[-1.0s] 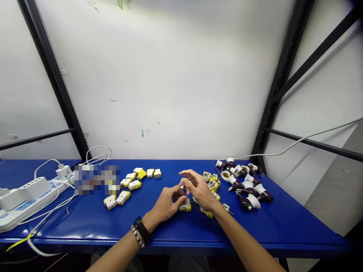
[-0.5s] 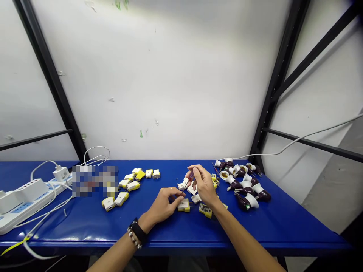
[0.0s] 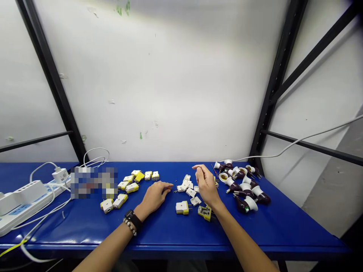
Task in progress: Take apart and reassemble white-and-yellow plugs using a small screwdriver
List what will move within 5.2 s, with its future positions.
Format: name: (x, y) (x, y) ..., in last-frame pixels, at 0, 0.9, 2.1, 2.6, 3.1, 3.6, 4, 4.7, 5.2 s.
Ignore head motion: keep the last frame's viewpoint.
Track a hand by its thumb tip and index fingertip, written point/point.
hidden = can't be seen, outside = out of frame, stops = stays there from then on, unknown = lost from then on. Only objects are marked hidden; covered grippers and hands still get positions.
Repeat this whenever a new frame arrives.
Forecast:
small dark red screwdriver: (191, 180) (197, 174) hidden (223, 188) (194, 183) (181, 181) (180, 184) stops
white-and-yellow plug: (182, 208) (182, 208) (218, 212) (219, 212) hidden hidden hidden hidden hidden
white-and-yellow plug: (120, 201) (120, 201) (120, 201) (121, 199) (155, 213) (177, 203) stops
left hand: (168, 189)/(173, 186) (186, 185)/(189, 181) (190, 193)/(196, 186) (123, 201)/(124, 190) (156, 218)/(161, 201) (176, 208)/(181, 202) (177, 197)/(182, 201) (180, 195)/(180, 200) (180, 195)/(181, 196)
right hand: (197, 167)/(192, 169) (194, 172)/(191, 176) (220, 202)/(222, 199) (217, 184)/(211, 183) (186, 178)/(183, 182) (174, 178)/(176, 184) (175, 182)/(175, 188) (175, 176)/(173, 179) (176, 174)/(173, 179)

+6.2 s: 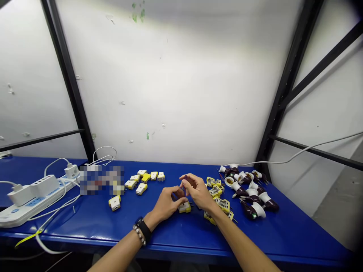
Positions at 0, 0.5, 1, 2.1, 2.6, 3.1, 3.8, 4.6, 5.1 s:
small dark red screwdriver: (185, 187) (200, 177) hidden (218, 184) (196, 180) (191, 185) (188, 189) (185, 187) (188, 184)
white-and-yellow plug: (141, 189) (141, 189) (141, 189) (143, 190) (176, 207) (185, 207) stops
left hand: (187, 197)/(185, 199) (179, 192)/(183, 190) (185, 215)/(185, 205) (141, 197)/(142, 189) (171, 212)/(175, 206) (180, 211)/(184, 205) (185, 199)/(187, 204) (186, 198)/(189, 198) (185, 198)/(187, 199)
right hand: (182, 180)/(179, 179) (202, 164)/(199, 166) (188, 218)/(192, 208) (211, 178)/(206, 179) (190, 170)/(188, 180) (184, 179)/(186, 192) (184, 179)/(182, 183) (182, 178)/(179, 180) (181, 182)/(178, 174)

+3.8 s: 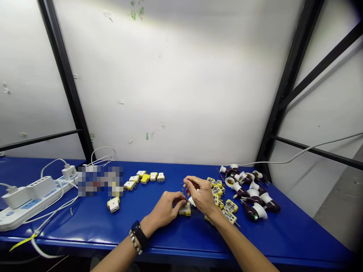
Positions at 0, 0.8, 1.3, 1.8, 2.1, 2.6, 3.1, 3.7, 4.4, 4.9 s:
small dark red screwdriver: (189, 190) (186, 189) (189, 185) (190, 184) (202, 184) hidden hidden (229, 188) (192, 184) (188, 185)
white-and-yellow plug: (185, 209) (185, 209) (185, 210) (185, 209) (185, 209) (185, 209) (228, 205) hidden hidden hidden
white-and-yellow plug: (113, 204) (113, 204) (113, 204) (113, 204) (113, 204) (113, 204) (113, 204) (116, 205) (178, 208) (183, 205)
left hand: (185, 201)/(188, 206) (187, 200)/(189, 200) (185, 199)/(187, 201) (183, 200)/(186, 202) (179, 190)/(184, 186) (183, 214)/(184, 208) (192, 197)/(195, 187) (117, 208)/(120, 198) (174, 213)/(185, 203) (179, 208)/(186, 202)
right hand: (184, 180)/(182, 184) (183, 179)/(179, 181) (182, 183)/(178, 175) (194, 171)/(191, 170) (203, 168)/(199, 167) (189, 219)/(188, 208) (223, 201)/(225, 196) (221, 181)/(216, 184) (184, 178)/(183, 188) (182, 179)/(183, 189)

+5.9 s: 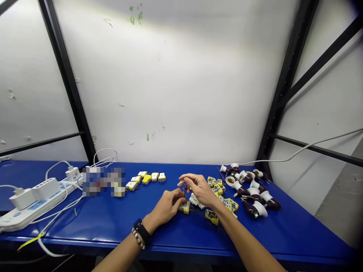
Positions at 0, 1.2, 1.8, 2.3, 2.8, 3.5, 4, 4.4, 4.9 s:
small dark red screwdriver: (187, 187) (187, 185) (186, 185) (181, 188) (192, 180) hidden hidden hidden (216, 176)
white-and-yellow plug: (184, 207) (184, 207) (184, 207) (184, 207) (184, 206) (185, 211) (215, 194) (221, 190) hidden
white plug cover: hidden hidden hidden hidden hidden (180, 193) (184, 190) (192, 185) hidden
left hand: (185, 198)/(186, 202) (186, 197)/(184, 202) (186, 197)/(187, 202) (187, 199)/(183, 196) (186, 213)/(187, 202) (181, 186)/(179, 197) (185, 184)/(186, 189) (191, 184)/(194, 181) (155, 183)/(157, 172)
right hand: (184, 177)/(178, 180) (180, 179)/(178, 178) (181, 180)/(178, 179) (181, 178)/(178, 183) (192, 169)/(188, 174) (187, 216)/(190, 206) (213, 196)/(220, 195) (220, 190)/(226, 194) (209, 170)/(207, 179)

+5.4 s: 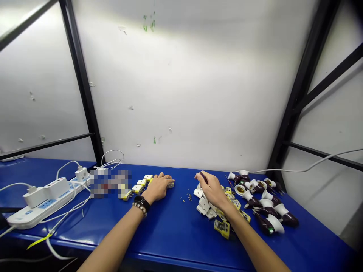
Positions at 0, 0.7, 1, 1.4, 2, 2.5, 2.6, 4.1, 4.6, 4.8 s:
small dark red screwdriver: (204, 178) (196, 184) (191, 194) (192, 194) (190, 198) (191, 196) (190, 196) (199, 188) (204, 186) (209, 182)
white-and-yellow plug: (171, 183) (187, 213) (189, 217) stops
left hand: (165, 186)/(175, 180) (191, 221)/(188, 211) (193, 226)/(190, 214) (192, 219)/(191, 213) (189, 209)/(192, 216) (189, 208)/(194, 214) (190, 208)/(192, 213) (189, 207)/(191, 210) (186, 198)/(189, 200) (183, 197)/(187, 193)
right hand: (197, 173)/(196, 182) (191, 176)/(187, 181) (188, 185)/(183, 189) (187, 190)/(183, 194) (188, 189)/(183, 190) (189, 184)/(182, 188) (188, 185)/(183, 185) (200, 176)/(196, 177) (208, 173)/(204, 174) (203, 176)/(199, 179)

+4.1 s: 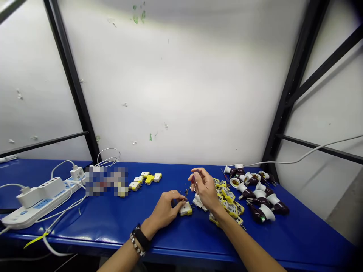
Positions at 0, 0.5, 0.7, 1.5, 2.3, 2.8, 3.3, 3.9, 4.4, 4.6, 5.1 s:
small dark red screwdriver: (194, 182) (199, 179) (204, 176) hidden (230, 178) (226, 171) (193, 190) (188, 191) stops
white-and-yellow plug: (186, 209) (186, 209) (186, 209) (213, 179) (218, 184) hidden hidden hidden hidden hidden hidden
white-and-yellow plug: (134, 185) (134, 185) (134, 185) (134, 185) (136, 185) (141, 195) (185, 212) stops
left hand: (185, 201)/(188, 203) (182, 192)/(186, 194) (180, 191)/(184, 188) (189, 194)/(191, 187) (140, 185)/(139, 178) (142, 199)/(144, 190) (185, 217)/(188, 209) (185, 204)/(190, 209) (186, 202)/(186, 209) (187, 203)/(188, 207) (188, 201)/(189, 205)
right hand: (194, 170)/(192, 172) (202, 167)/(199, 168) (198, 170)/(194, 173) (212, 182)/(216, 178) (222, 174)/(226, 185) (223, 162)/(218, 169) (186, 182)/(186, 194) (183, 187)/(183, 198) (182, 187)/(178, 188) (183, 184)/(181, 189) (185, 182)/(179, 185)

